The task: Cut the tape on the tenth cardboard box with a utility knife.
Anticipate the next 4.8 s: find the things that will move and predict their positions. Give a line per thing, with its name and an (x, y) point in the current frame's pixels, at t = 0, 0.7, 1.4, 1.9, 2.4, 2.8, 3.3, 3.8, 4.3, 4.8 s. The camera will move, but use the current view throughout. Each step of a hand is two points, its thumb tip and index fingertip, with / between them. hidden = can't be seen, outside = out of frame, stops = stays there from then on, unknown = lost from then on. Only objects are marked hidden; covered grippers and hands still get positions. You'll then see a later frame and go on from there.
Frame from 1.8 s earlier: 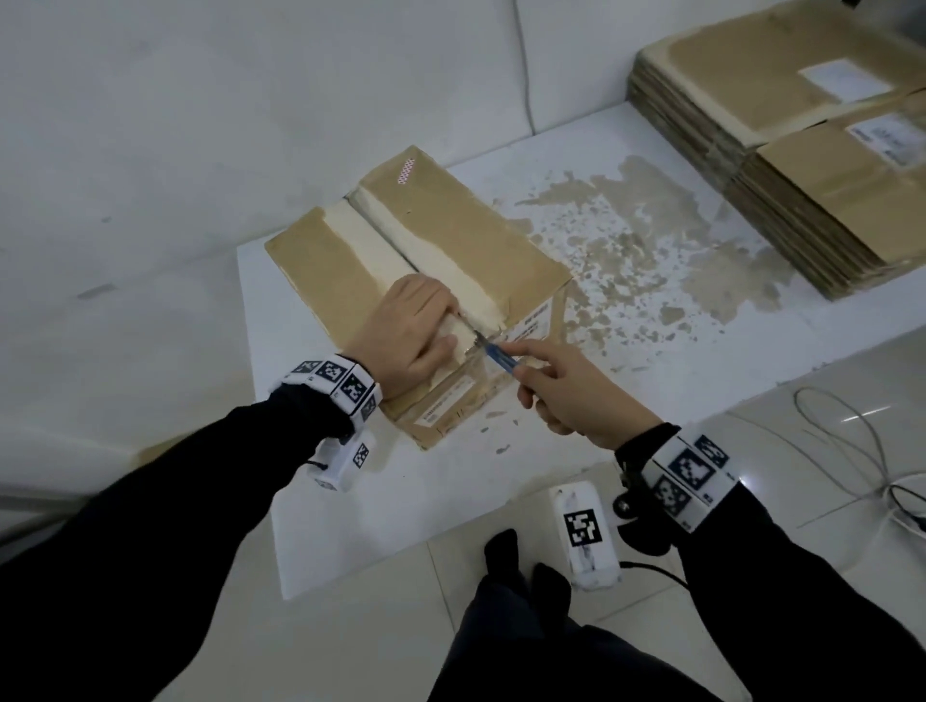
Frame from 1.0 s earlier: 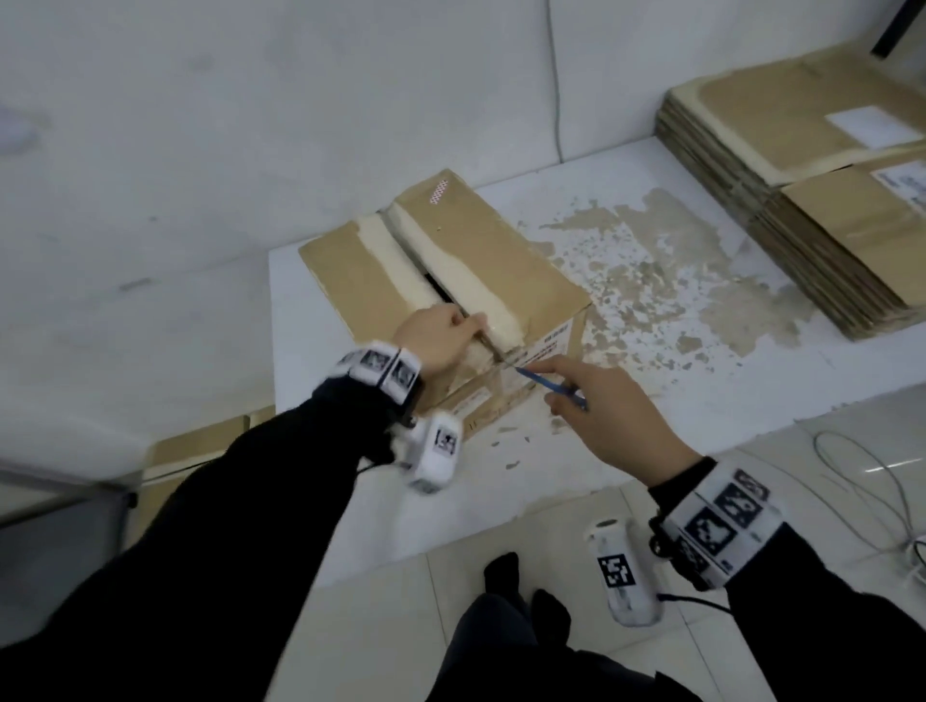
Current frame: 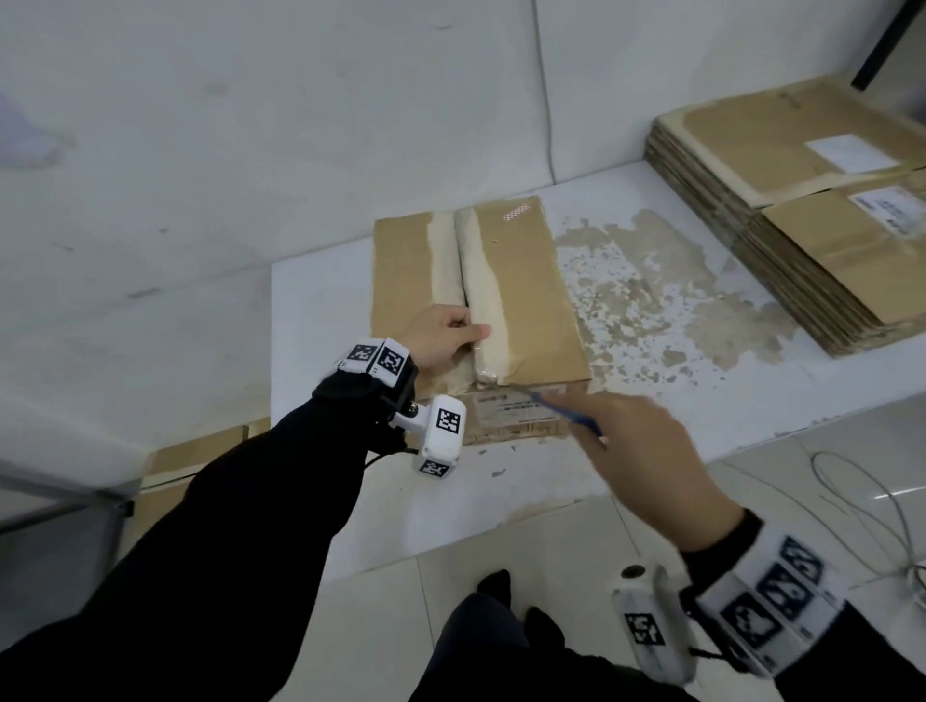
blue utility knife: (567, 412) (531, 381) (545, 331) (535, 328) (538, 313) (552, 320) (559, 329) (567, 327) (605, 299) (678, 377)
cardboard box with red checkered sticker: (477, 316) (469, 310) (420, 330) (408, 326) (429, 322) (430, 326) (426, 325) (448, 317) (450, 312) (468, 319)
left hand: (492, 326)/(473, 342) (488, 315)/(479, 326) (357, 293)/(362, 280) (476, 288)/(451, 321) (487, 336)/(457, 326) (482, 336)/(454, 313) (467, 280)/(456, 306) (482, 282)/(472, 305) (478, 280)/(477, 307) (462, 246)/(433, 278)
right hand: (573, 417)/(534, 384) (564, 405)/(532, 373) (548, 348)/(539, 362) (552, 342)/(540, 350) (550, 311)/(547, 319) (567, 316)/(560, 322) (573, 338)/(548, 328) (593, 347)/(569, 328) (618, 313)/(603, 297) (560, 345)/(542, 338)

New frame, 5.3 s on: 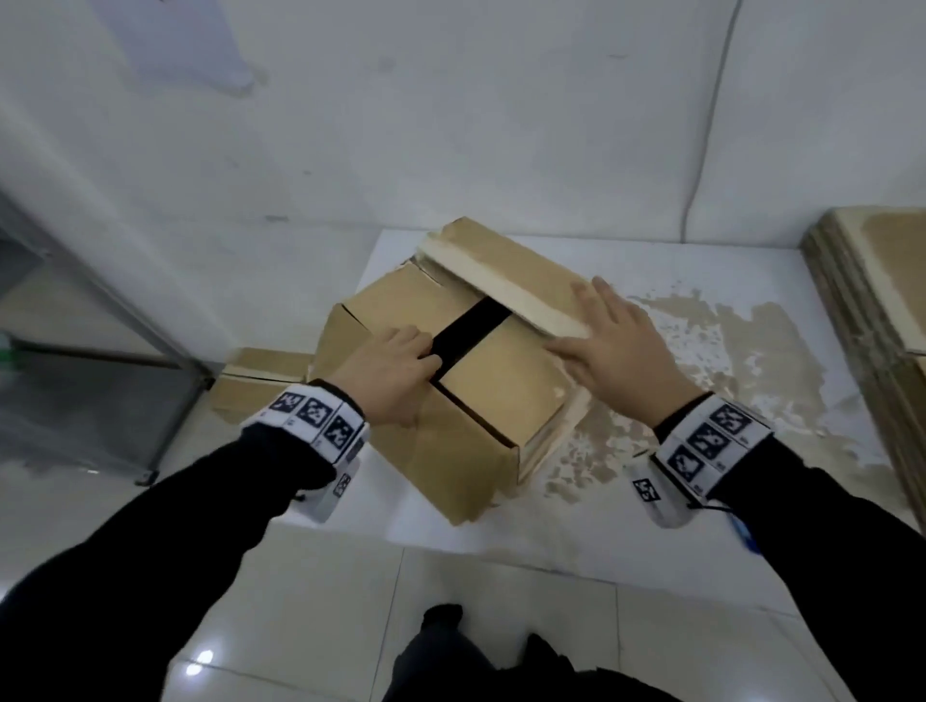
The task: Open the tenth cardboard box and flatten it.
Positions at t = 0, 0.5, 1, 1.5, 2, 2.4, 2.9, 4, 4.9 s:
cardboard box with red checkered sticker: (456, 365) (480, 346) (446, 339) (478, 327) (458, 281) (465, 311) (446, 323) (464, 344) (515, 371)
left hand: (420, 418)/(432, 372) (438, 421)/(433, 379) (360, 349)/(360, 270) (366, 332)/(383, 273) (567, 312)/(569, 214) (485, 381)/(528, 264) (392, 239)/(392, 239) (510, 424)/(499, 335) (554, 408)/(558, 353)
right hand: (568, 361)/(555, 347) (580, 296)/(608, 284) (600, 309)/(635, 321) (596, 365)/(607, 355) (452, 389)/(511, 369) (655, 366)/(608, 345) (515, 305)/(526, 268) (546, 290)/(558, 265) (626, 429)/(633, 417)

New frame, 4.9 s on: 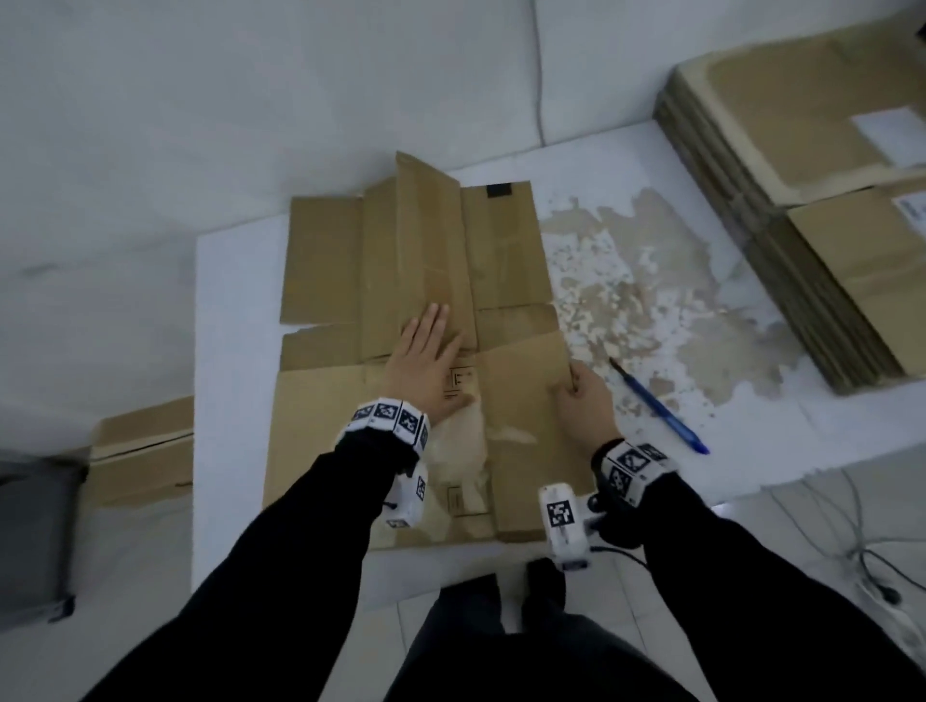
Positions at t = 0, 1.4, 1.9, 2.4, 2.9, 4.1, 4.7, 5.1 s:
cardboard box with red checkered sticker: (422, 365) (415, 345) (429, 376) (484, 343) outside outside (908, 367) (908, 367)
left hand: (478, 390)/(461, 326) (410, 309)/(397, 266) (304, 365)/(283, 381) (314, 335)/(311, 345) (685, 180)/(643, 189) (794, 241)/(774, 227) outside outside
right hand: (556, 383)/(558, 365) (413, 290)/(417, 258) (539, 313)/(561, 309) (614, 238)/(609, 244) outside outside (721, 589)/(712, 596) (520, 662)/(519, 666)

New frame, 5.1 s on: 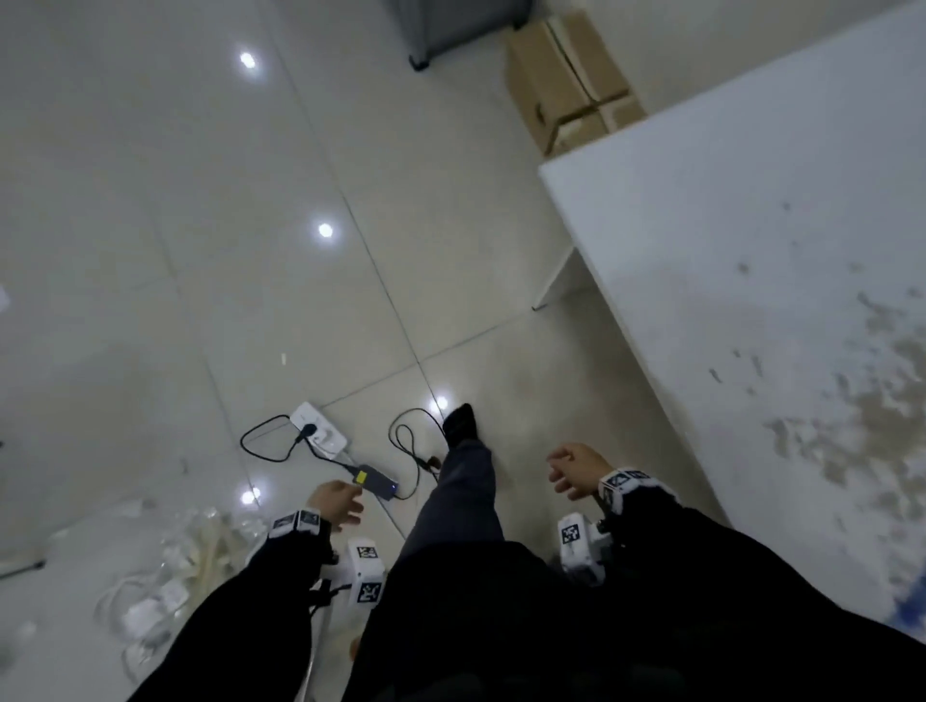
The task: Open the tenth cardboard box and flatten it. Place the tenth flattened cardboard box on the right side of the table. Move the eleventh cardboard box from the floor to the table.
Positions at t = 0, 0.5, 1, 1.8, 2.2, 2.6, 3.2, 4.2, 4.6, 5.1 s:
cardboard box with pale torn edges: (596, 126) (596, 126) (596, 126) (618, 164) (617, 165) (620, 36) outside outside outside outside
left hand: (361, 489)/(361, 503) (365, 228)/(368, 237) (372, 68)/(371, 78) (600, 121)/(592, 118) (606, 113)/(594, 117) outside outside outside outside outside
right hand: (552, 461)/(547, 460) (495, 259)/(489, 258) (477, 87)/(472, 89) (646, 179)/(646, 209) (643, 196)/(636, 212) (662, 71)/(661, 98) outside outside outside outside

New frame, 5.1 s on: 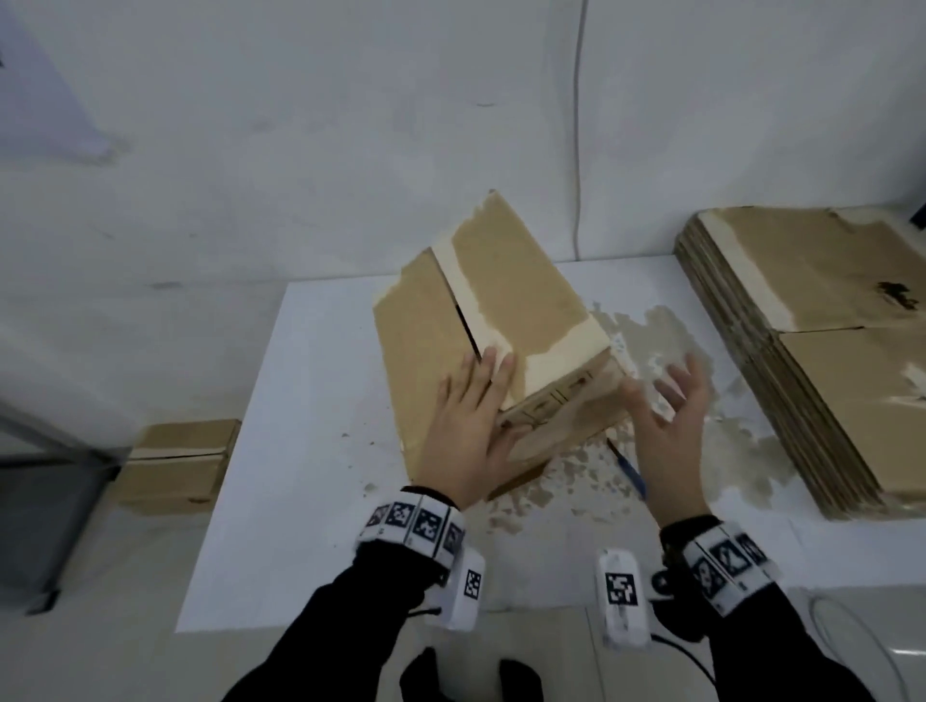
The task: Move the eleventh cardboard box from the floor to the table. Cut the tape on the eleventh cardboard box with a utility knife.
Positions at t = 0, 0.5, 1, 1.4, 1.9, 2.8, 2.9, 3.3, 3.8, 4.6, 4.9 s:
blue utility knife: (629, 472) (629, 472) (632, 474) (439, 316) (357, 294) (404, 415) (418, 442) (420, 475) (412, 477) (440, 493) (440, 455)
cardboard box with pale torn edges: (489, 347) (444, 339) (403, 383) (392, 380) (354, 379) (375, 377) (377, 381) (377, 382) (373, 382) (395, 377) (395, 382)
left hand: (530, 422)/(510, 353) (428, 333)/(362, 281) (345, 417)/(306, 379) (334, 389)/(306, 357) (332, 385)/(328, 342) (334, 389)/(333, 344) (339, 390)/(333, 347) (384, 415)/(406, 406) (390, 412)/(397, 402) (424, 376)/(406, 405) (424, 383)/(417, 397)
right hand: (628, 380)/(671, 348) (476, 433)/(493, 357) (630, 494)/(655, 493) (460, 316)/(459, 320) (377, 296)/(379, 305) (431, 413)/(421, 406) (451, 447)/(431, 424) (444, 492)/(443, 453) (436, 490)/(432, 457) (454, 495)/(426, 454) (487, 512)/(441, 459)

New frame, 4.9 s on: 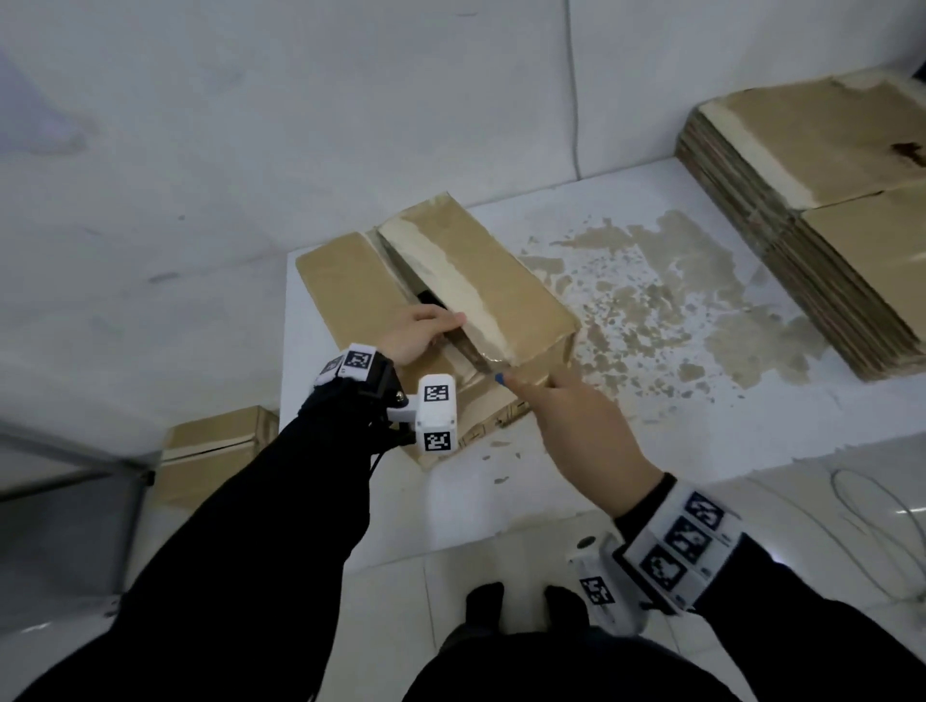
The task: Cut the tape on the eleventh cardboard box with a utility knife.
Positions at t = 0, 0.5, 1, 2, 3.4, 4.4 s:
blue utility knife: (502, 378) (515, 383) (588, 386) (552, 347) (589, 348) (650, 366)
cardboard box with pale torn edges: (438, 318) (449, 321) (453, 316) (439, 355) (436, 348) (442, 342)
left hand: (467, 315)/(463, 330) (468, 316)/(467, 322) (495, 315)/(460, 330) (507, 400)/(487, 341) (477, 309)/(487, 322) (482, 306)/(473, 325)
right hand: (554, 424)/(500, 384) (556, 399)/(513, 361) (592, 394)/(553, 365) (568, 358)/(558, 368) (606, 360)/(586, 344) (675, 398)/(655, 366)

